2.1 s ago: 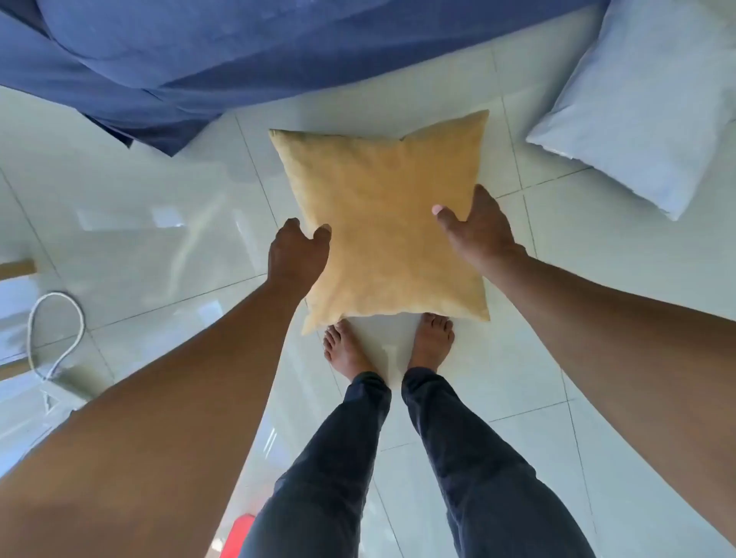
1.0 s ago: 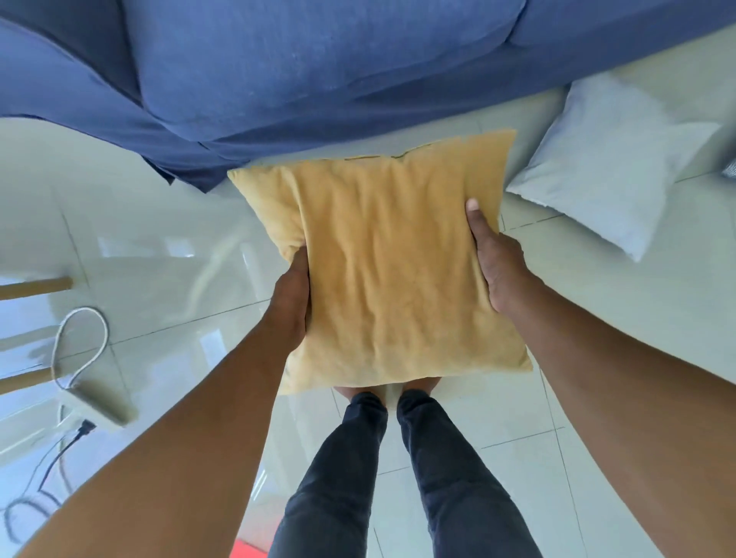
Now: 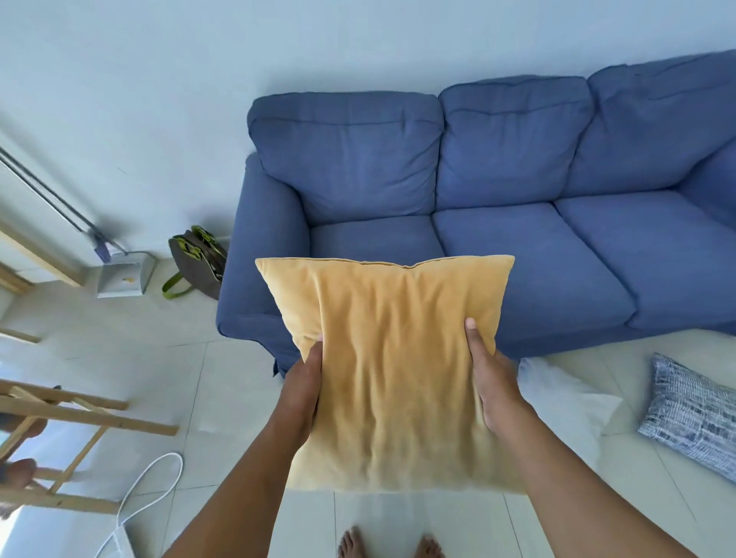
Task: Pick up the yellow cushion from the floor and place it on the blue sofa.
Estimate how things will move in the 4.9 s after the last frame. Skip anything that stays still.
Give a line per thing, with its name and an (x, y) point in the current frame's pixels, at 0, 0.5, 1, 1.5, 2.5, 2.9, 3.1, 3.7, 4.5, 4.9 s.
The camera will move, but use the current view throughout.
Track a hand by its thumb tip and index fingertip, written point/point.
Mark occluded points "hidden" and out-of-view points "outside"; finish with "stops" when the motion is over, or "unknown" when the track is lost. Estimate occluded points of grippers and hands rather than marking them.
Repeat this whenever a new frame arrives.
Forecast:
yellow cushion: (396, 374) (383, 301) (369, 236) (367, 216) (375, 219) (375, 229) (372, 221) (370, 224) (357, 223) (357, 223)
left hand: (325, 333)/(342, 347) (311, 284)/(328, 285) (303, 203)/(305, 203) (313, 176)/(311, 170) (341, 178)/(334, 176) (340, 194)/(333, 190) (318, 169)/(314, 166) (307, 145)/(307, 146) (356, 161)/(348, 166) (416, 169)/(411, 164)
right hand: (470, 314)/(462, 330) (447, 248)/(443, 253) (401, 189)/(411, 192) (391, 172)/(401, 169) (398, 175)/(399, 169) (395, 182)/(400, 183) (403, 154)/(408, 155) (412, 139)/(412, 137) (421, 148)/(425, 157) (457, 176)/(466, 184)

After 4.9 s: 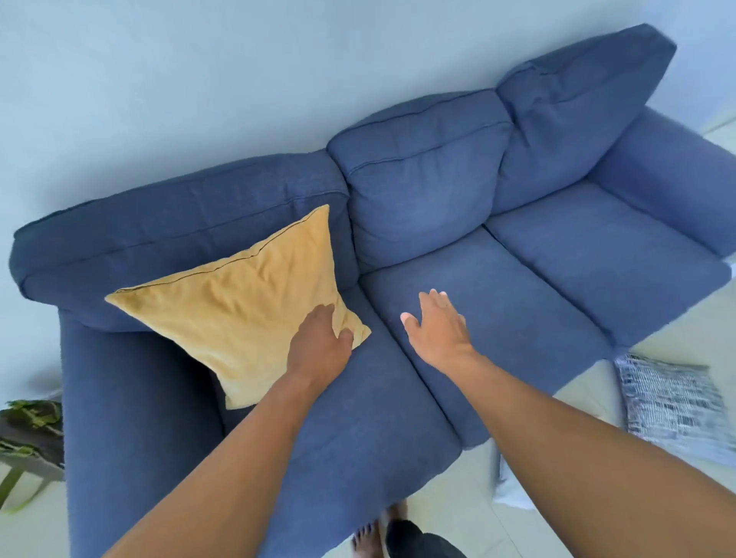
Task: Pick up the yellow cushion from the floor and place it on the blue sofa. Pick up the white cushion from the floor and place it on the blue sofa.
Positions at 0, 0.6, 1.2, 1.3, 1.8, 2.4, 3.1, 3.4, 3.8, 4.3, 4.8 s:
white cushion: (552, 443) (552, 443) (552, 443) (552, 443) (552, 443) (549, 450) (594, 468) (653, 461) (718, 427) (707, 362) (608, 257)
left hand: (345, 325)/(330, 304) (564, 375)/(544, 332) (705, 439)/(684, 391) (702, 438)/(681, 397) (622, 427)/(601, 409) (534, 429)/(513, 423) (597, 447)/(567, 449) (662, 438)/(629, 438) (719, 398)/(685, 399) (692, 333)/(670, 323) (588, 240)/(579, 237)
right hand: (408, 314)/(421, 313) (617, 398)/(649, 381) outside outside (664, 458)/(689, 461) (590, 448)/(607, 460) (640, 455)/(630, 470) (716, 457)/(696, 472) outside outside (683, 230)/(683, 233)

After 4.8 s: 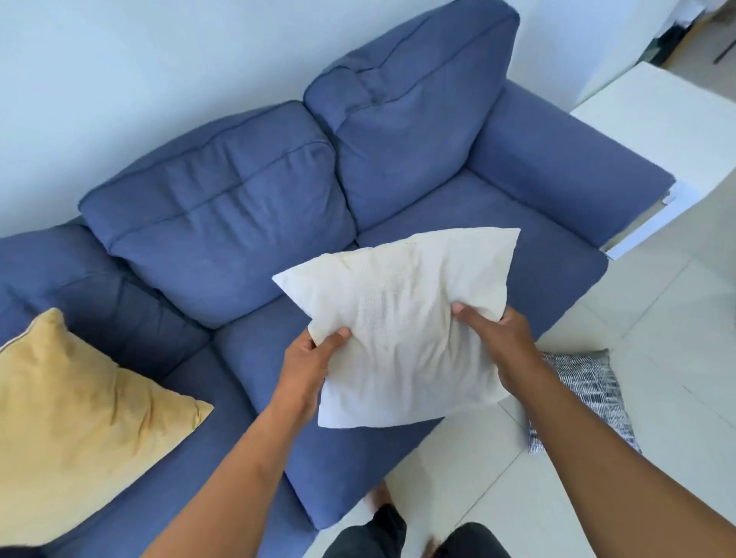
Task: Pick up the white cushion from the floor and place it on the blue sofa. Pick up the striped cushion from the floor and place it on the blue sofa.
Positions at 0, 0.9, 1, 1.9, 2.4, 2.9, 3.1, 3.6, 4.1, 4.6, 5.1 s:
white cushion: (403, 328) (309, 287) (304, 278) (288, 270) (291, 276) stops
left hand: (347, 331)/(347, 321) (259, 285)/(253, 284) (256, 279)/(247, 279) (187, 255)/(194, 260) (188, 260)/(190, 262) (257, 287)/(256, 289) (309, 279)/(296, 275) (434, 273)/(411, 254) (648, 313)/(618, 280) (711, 336)/(687, 307) (634, 350)/(618, 335)
right hand: (457, 303)/(466, 300) (330, 226)/(333, 230) (324, 222)/(327, 224) (313, 182)/(328, 193) (314, 193)/(319, 197) (339, 205)/(345, 205) (367, 225)/(372, 215) (501, 275)/(524, 252) (699, 344)/(730, 329) outside (658, 397)/(681, 405)

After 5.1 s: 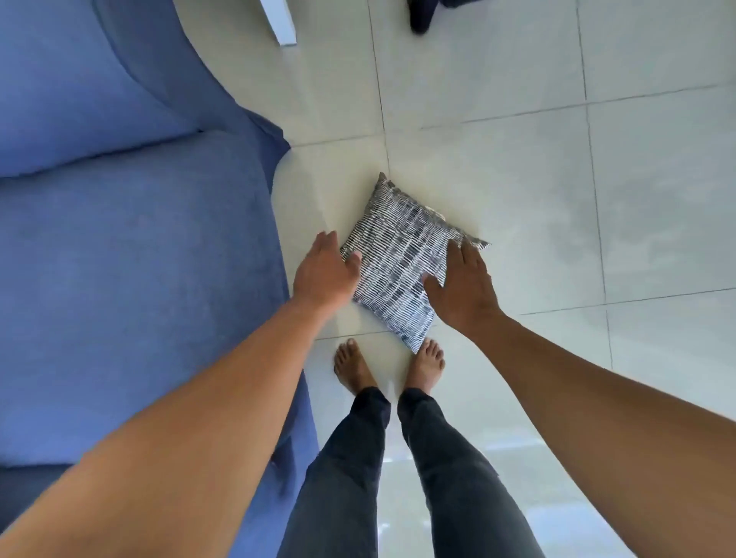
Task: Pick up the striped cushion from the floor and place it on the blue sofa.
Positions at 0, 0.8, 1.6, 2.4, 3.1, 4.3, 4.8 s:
black and white striped cushion: (405, 258) (404, 257) (413, 256) (204, 271) outside outside outside
left hand: (355, 249)/(331, 232) (378, 239)/(366, 243) (365, 264)/(370, 268) outside outside outside outside
right hand: (425, 272)/(454, 241) (437, 264)/(439, 279) (470, 219)/(469, 238) (223, 99)/(268, 145) outside outside outside

